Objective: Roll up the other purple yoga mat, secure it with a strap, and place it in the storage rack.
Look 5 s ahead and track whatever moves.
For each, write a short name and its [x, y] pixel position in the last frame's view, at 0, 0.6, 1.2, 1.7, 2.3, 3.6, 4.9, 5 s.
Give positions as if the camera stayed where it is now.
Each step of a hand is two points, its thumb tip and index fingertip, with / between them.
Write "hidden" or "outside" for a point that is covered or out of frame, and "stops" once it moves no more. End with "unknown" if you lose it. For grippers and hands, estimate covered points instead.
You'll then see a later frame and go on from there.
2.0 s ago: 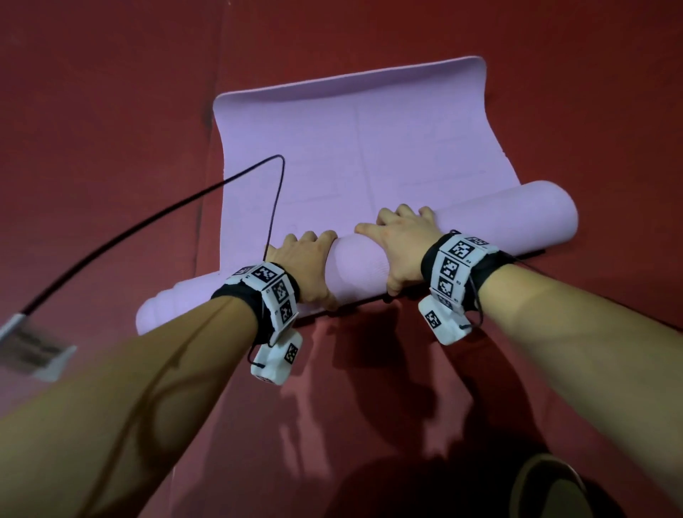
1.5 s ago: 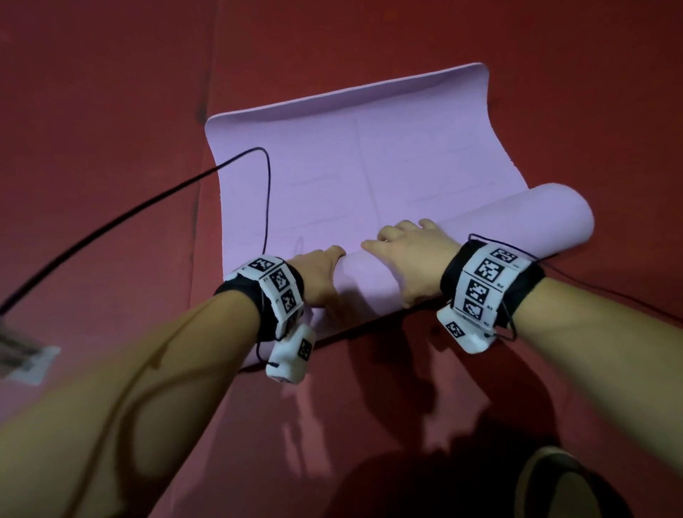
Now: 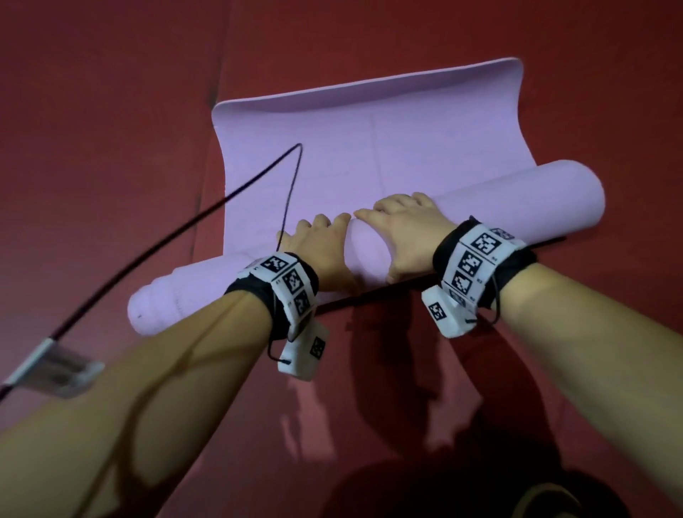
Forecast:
purple yoga mat: [368, 219] [365, 211] [360, 197] [357, 191] [364, 224] [368, 251] [359, 216] [363, 214]
left hand: [362, 290]/[347, 222] [361, 278]/[343, 203] [352, 270]/[335, 188] [339, 257]/[331, 180] [342, 301]/[339, 221] [353, 302]/[345, 230] [347, 270]/[335, 199] [344, 273]/[334, 200]
right hand: [392, 280]/[361, 210] [389, 267]/[358, 195] [385, 253]/[359, 180] [389, 249]/[365, 172] [398, 286]/[372, 213] [402, 305]/[366, 225] [371, 255]/[351, 201] [372, 252]/[351, 203]

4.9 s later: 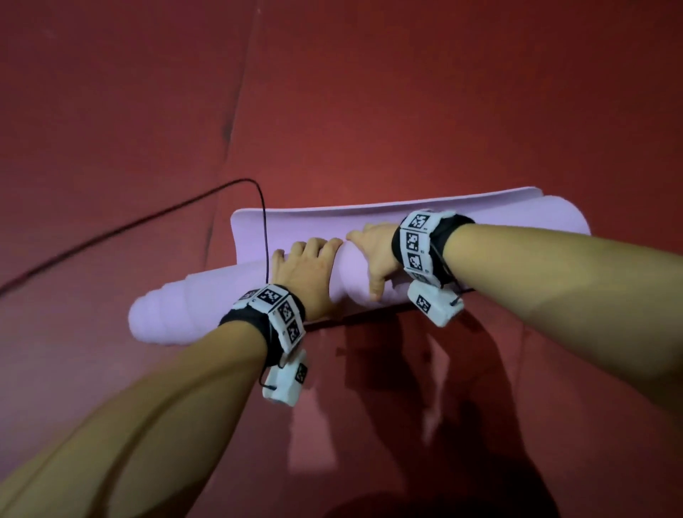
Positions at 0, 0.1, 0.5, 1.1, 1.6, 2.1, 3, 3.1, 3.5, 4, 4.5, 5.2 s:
purple yoga mat: [360, 262] [364, 260] [375, 267] [376, 269] [371, 274] [358, 284] outside outside outside outside outside outside
left hand: [346, 314]/[338, 244] [343, 316]/[337, 245] [345, 321]/[337, 244] [344, 312]/[331, 249] [351, 321]/[326, 229] [332, 325]/[322, 259] outside outside [325, 20]/outside unknown
right hand: [370, 303]/[353, 245] [371, 298]/[353, 247] [353, 236]/[349, 197] [388, 234]/[359, 244] [381, 294]/[351, 236] [368, 322]/[330, 237] [253, 98]/outside [258, 76]/outside [290, 63]/outside [220, 67]/outside [181, 68]/outside [223, 45]/outside

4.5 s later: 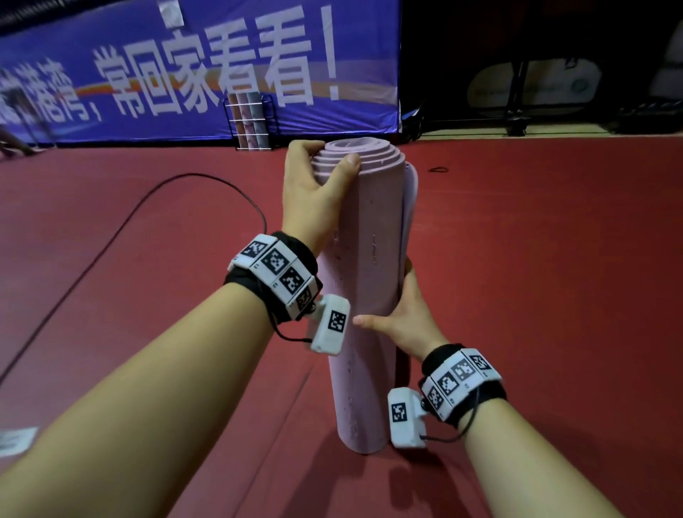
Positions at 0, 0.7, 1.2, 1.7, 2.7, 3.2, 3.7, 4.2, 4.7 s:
purple yoga mat: [369, 278] [382, 276] [383, 274] [367, 275] [322, 261] [312, 219] outside outside outside
left hand: [354, 157]/[329, 152] [360, 150]/[362, 172] [402, 199]/[367, 176] [372, 192]/[291, 172] [342, 236]/[271, 205] [335, 219]/[279, 190] outside outside outside
right hand: [351, 318]/[395, 256] [369, 311]/[406, 248] [415, 279]/[420, 251] [397, 280]/[399, 251] [337, 297]/[338, 256] [333, 238]/[352, 210] outside outside outside

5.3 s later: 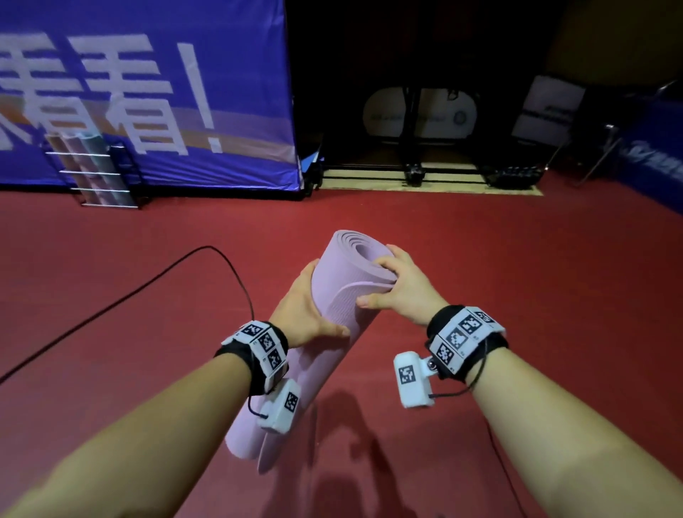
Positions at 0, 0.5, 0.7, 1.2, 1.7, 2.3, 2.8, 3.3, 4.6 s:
purple yoga mat: [326, 326] [320, 243] [309, 220] [297, 212] [307, 236] [322, 259] [317, 268] [314, 270] [320, 271]
black loop strap: [352, 264] [352, 264] [352, 264] [352, 264] [352, 264] [352, 264] [351, 264] [351, 258] [330, 254]
left hand: [348, 333]/[331, 268] [338, 244]/[324, 214] [326, 222]/[310, 200] [305, 213]/[295, 204] [315, 236]/[305, 235] [330, 260]/[321, 254] stops
right hand: [358, 306]/[365, 276] [338, 222]/[349, 220] [321, 201]/[332, 203] [306, 201]/[311, 204] [314, 229]/[317, 235] [340, 254]/[342, 256] [354, 264]/[356, 259] [352, 254]/[353, 254] [336, 251]/[333, 252]

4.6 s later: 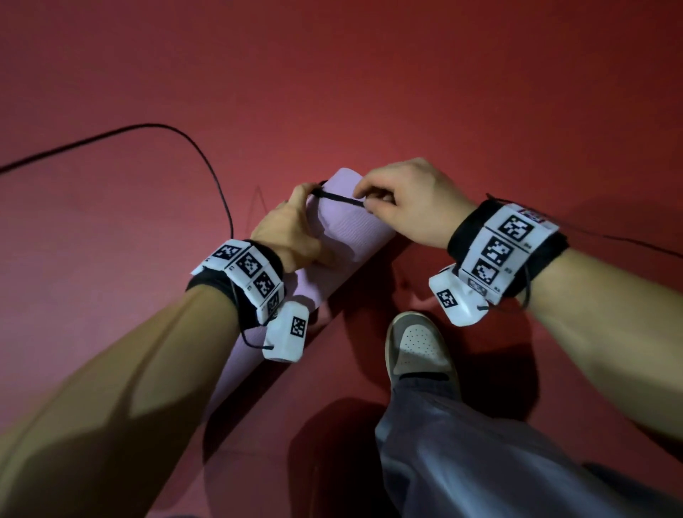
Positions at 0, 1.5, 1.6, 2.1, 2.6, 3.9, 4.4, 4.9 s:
purple yoga mat: [288, 288] [272, 276] [259, 281] [235, 289] [266, 259] [28, 18] hidden hidden
black loop strap: [339, 198] [331, 168] [313, 151] [288, 186] [262, 221] [95, 45] hidden hidden
left hand: [342, 264]/[316, 187] [335, 225]/[292, 152] [312, 251]/[272, 175] [261, 316]/[218, 231] [283, 258]/[242, 218] [22, 114]/outside unknown
right hand: [371, 198]/[356, 196] [349, 179]/[345, 164] [319, 163]/[331, 149] [287, 175]/[287, 167] [294, 239]/[291, 230] [230, 106]/[192, 57] unknown

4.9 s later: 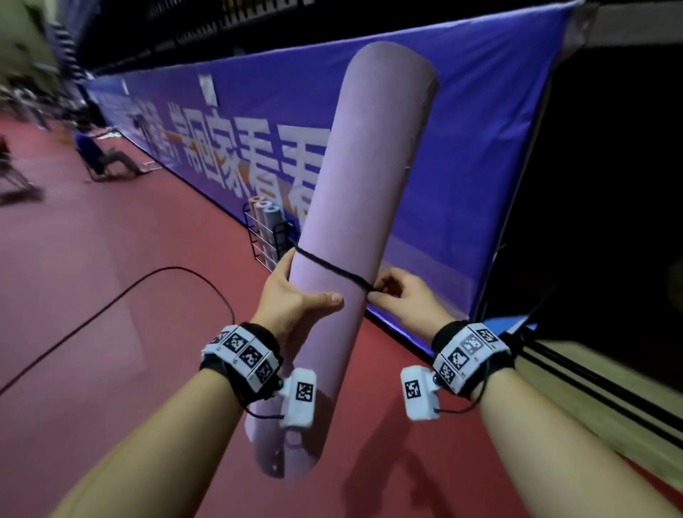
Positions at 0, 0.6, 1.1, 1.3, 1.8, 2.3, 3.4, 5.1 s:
purple yoga mat: [336, 267] [230, 171] [231, 169] [230, 152] [211, 147] [239, 150] [266, 166] [275, 185]
black loop strap: [333, 269] [230, 171] [231, 173] [229, 160] [214, 164] [233, 169] [253, 178] [266, 193]
left hand: [340, 307]/[320, 258] [231, 185]/[207, 156] [228, 179]/[213, 163] [228, 164]/[217, 149] [212, 161]/[209, 152] [228, 164]/[233, 155] [254, 175]/[264, 174] [266, 188]/[268, 185]
right hand: [368, 299]/[376, 293] [251, 193]/[259, 174] [235, 186]/[244, 178] [232, 171]/[241, 163] [216, 157]/[222, 149] [238, 163]/[246, 154] [254, 170]/[267, 168] [267, 191]/[283, 194]

